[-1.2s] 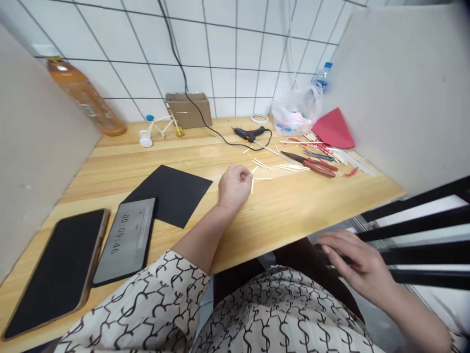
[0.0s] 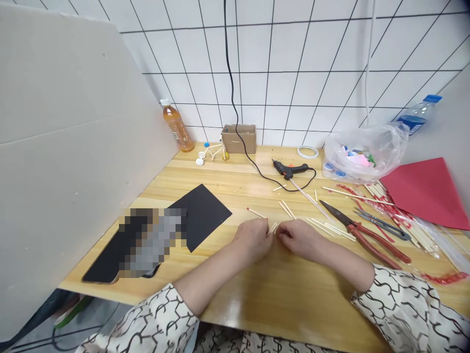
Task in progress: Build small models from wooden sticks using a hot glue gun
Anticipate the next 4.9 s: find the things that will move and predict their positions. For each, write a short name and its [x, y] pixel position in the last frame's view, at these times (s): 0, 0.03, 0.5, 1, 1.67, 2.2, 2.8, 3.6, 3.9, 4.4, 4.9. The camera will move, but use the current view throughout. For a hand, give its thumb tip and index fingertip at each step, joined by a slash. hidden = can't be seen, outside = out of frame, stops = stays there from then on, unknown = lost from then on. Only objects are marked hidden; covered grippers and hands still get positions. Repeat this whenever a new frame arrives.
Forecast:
short wooden stick: hidden hidden hidden [276, 236] [279, 231] [282, 226] [281, 234] [280, 230] [279, 231] [279, 224] [278, 228]
left hand: [271, 234]/[267, 238] [272, 235]/[268, 237] [271, 235]/[271, 236] [269, 237]/[270, 240] [265, 243]/[272, 240] [276, 229]/[287, 229] [277, 237]/[291, 235] [282, 226]/[281, 239] [283, 228]/[284, 237] [283, 230]/[279, 240] [279, 233]/[276, 242]
right hand: [285, 235]/[278, 241] [286, 234]/[279, 240] [283, 230]/[277, 233] [291, 238]/[280, 239] [287, 236]/[279, 236] [276, 230]/[276, 230] [278, 234]/[275, 238] [276, 224]/[279, 228] [276, 224]/[279, 228] [276, 224]/[275, 225] [273, 225]/[275, 231]

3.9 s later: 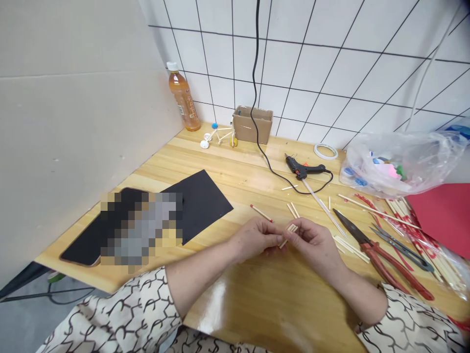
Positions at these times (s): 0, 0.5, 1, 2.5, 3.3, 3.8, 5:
short wooden stick: [289, 230] [284, 229] [282, 232] [280, 235] [273, 224] [275, 224] hidden
short wooden stick: [291, 231] [286, 230] [283, 234] [280, 236] [274, 226] [275, 227] hidden
long wooden stick: [377, 213] [377, 213] [377, 213] [377, 213] [378, 212] [371, 214] [340, 228]
left hand: [292, 239]/[291, 247] [292, 241]/[285, 250] [286, 242]/[281, 251] [275, 236]/[278, 246] [265, 225]/[270, 227] [274, 233]/[275, 234] [294, 240]/[283, 241]
right hand: [284, 232]/[286, 236] [286, 233]/[283, 232] [281, 234]/[282, 239] [297, 246]/[292, 249] [367, 206]/[362, 209] [350, 212]/[340, 215] [321, 234]/[311, 245]

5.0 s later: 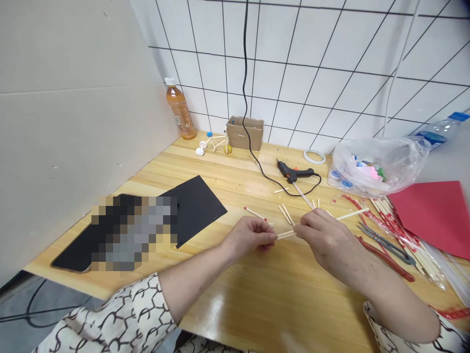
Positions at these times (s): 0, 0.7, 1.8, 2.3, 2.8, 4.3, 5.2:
short wooden stick: [285, 234] [280, 226] [288, 249] [277, 250] stops
long wooden stick: [325, 224] [317, 210] [306, 221] [309, 219] [359, 209] [344, 212] [344, 212]
short wooden stick: [284, 215] [284, 215] [284, 215] [284, 215] [284, 215] hidden [277, 188]
short wooden stick: [281, 190] [281, 190] [281, 190] [281, 190] [281, 190] [280, 189] [270, 193]
left hand: [283, 236]/[274, 239] [279, 229]/[271, 232] [254, 216]/[257, 219] [252, 214]/[258, 214] [253, 210]/[255, 214] [256, 201]/[256, 206] [275, 201]/[272, 204]
right hand: [308, 231]/[300, 242] [284, 225]/[282, 225] [288, 237]/[290, 241] [293, 231]/[291, 225] [364, 219]/[377, 228] [286, 191]/[283, 192] [269, 192]/[273, 196]

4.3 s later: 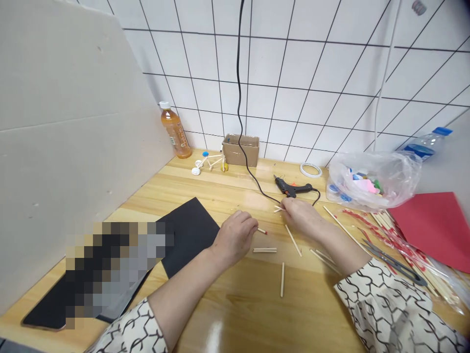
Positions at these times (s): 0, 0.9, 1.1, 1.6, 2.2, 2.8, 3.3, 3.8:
short wooden stick: hidden [278, 213] [278, 215] [275, 221] stops
short wooden stick: [281, 209] [271, 219] [272, 216] [269, 223] hidden hidden hidden [269, 229]
left hand: [256, 226]/[257, 230] [277, 226]/[274, 229] [274, 225]/[273, 228] [268, 223]/[270, 218] [273, 224]/[277, 229] [264, 218]/[269, 217] [267, 226]/[271, 225] [273, 232]/[273, 234]
right hand: [287, 211]/[284, 212] [271, 217]/[274, 221] [271, 222]/[273, 223] [272, 225]/[273, 231] [272, 229]/[272, 233] [273, 228]/[272, 233] [271, 226]/[275, 230] [268, 226]/[273, 229]

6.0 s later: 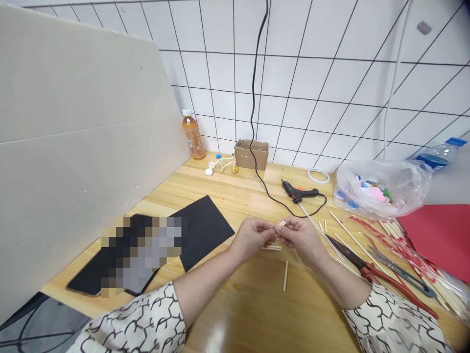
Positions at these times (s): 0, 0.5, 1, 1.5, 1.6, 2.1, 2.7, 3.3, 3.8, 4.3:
short wooden stick: [281, 224] [286, 237] [281, 237] [283, 232] [283, 232] [285, 233] [284, 241] [275, 252] stops
short wooden stick: [273, 228] [281, 243] [282, 240] [283, 235] [284, 235] [285, 236] [278, 245] [269, 256] [269, 252] hidden
left hand: [281, 231]/[279, 237] [287, 244]/[283, 248] [281, 239]/[288, 238] [280, 235]/[284, 234] [280, 235]/[285, 234] [282, 238]/[285, 237] [287, 249]/[284, 250] [273, 258]/[270, 265] [272, 255]/[269, 258] [270, 256]/[270, 264]
right hand: [275, 226]/[278, 229] [283, 235]/[283, 239] [287, 229]/[285, 235] [290, 228]/[290, 232] [291, 228]/[291, 232] [292, 229]/[291, 234] [279, 241]/[279, 246] [271, 253]/[271, 258] [272, 249]/[273, 256] [271, 254]/[271, 260]

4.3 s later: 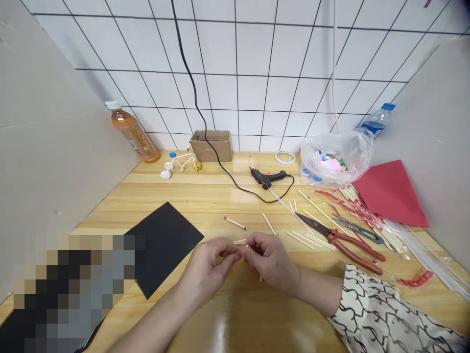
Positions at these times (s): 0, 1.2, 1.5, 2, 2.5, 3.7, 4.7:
short wooden stick: [245, 248] hidden hidden [239, 212] [234, 216] [234, 220] [234, 221]
short wooden stick: hidden [226, 233] [229, 228] [236, 216] [232, 220] [230, 226] [233, 225]
left hand: [240, 253]/[241, 261] [225, 238]/[224, 244] [227, 231]/[226, 237] [238, 220]/[233, 225] [237, 221]/[232, 227] [228, 225]/[230, 226] [230, 226]/[233, 232]
right hand: [240, 251]/[242, 256] [263, 231]/[265, 233] [244, 221]/[246, 224] [247, 211]/[242, 212] [234, 214]/[238, 218] [233, 215]/[239, 220] [235, 217]/[238, 223]

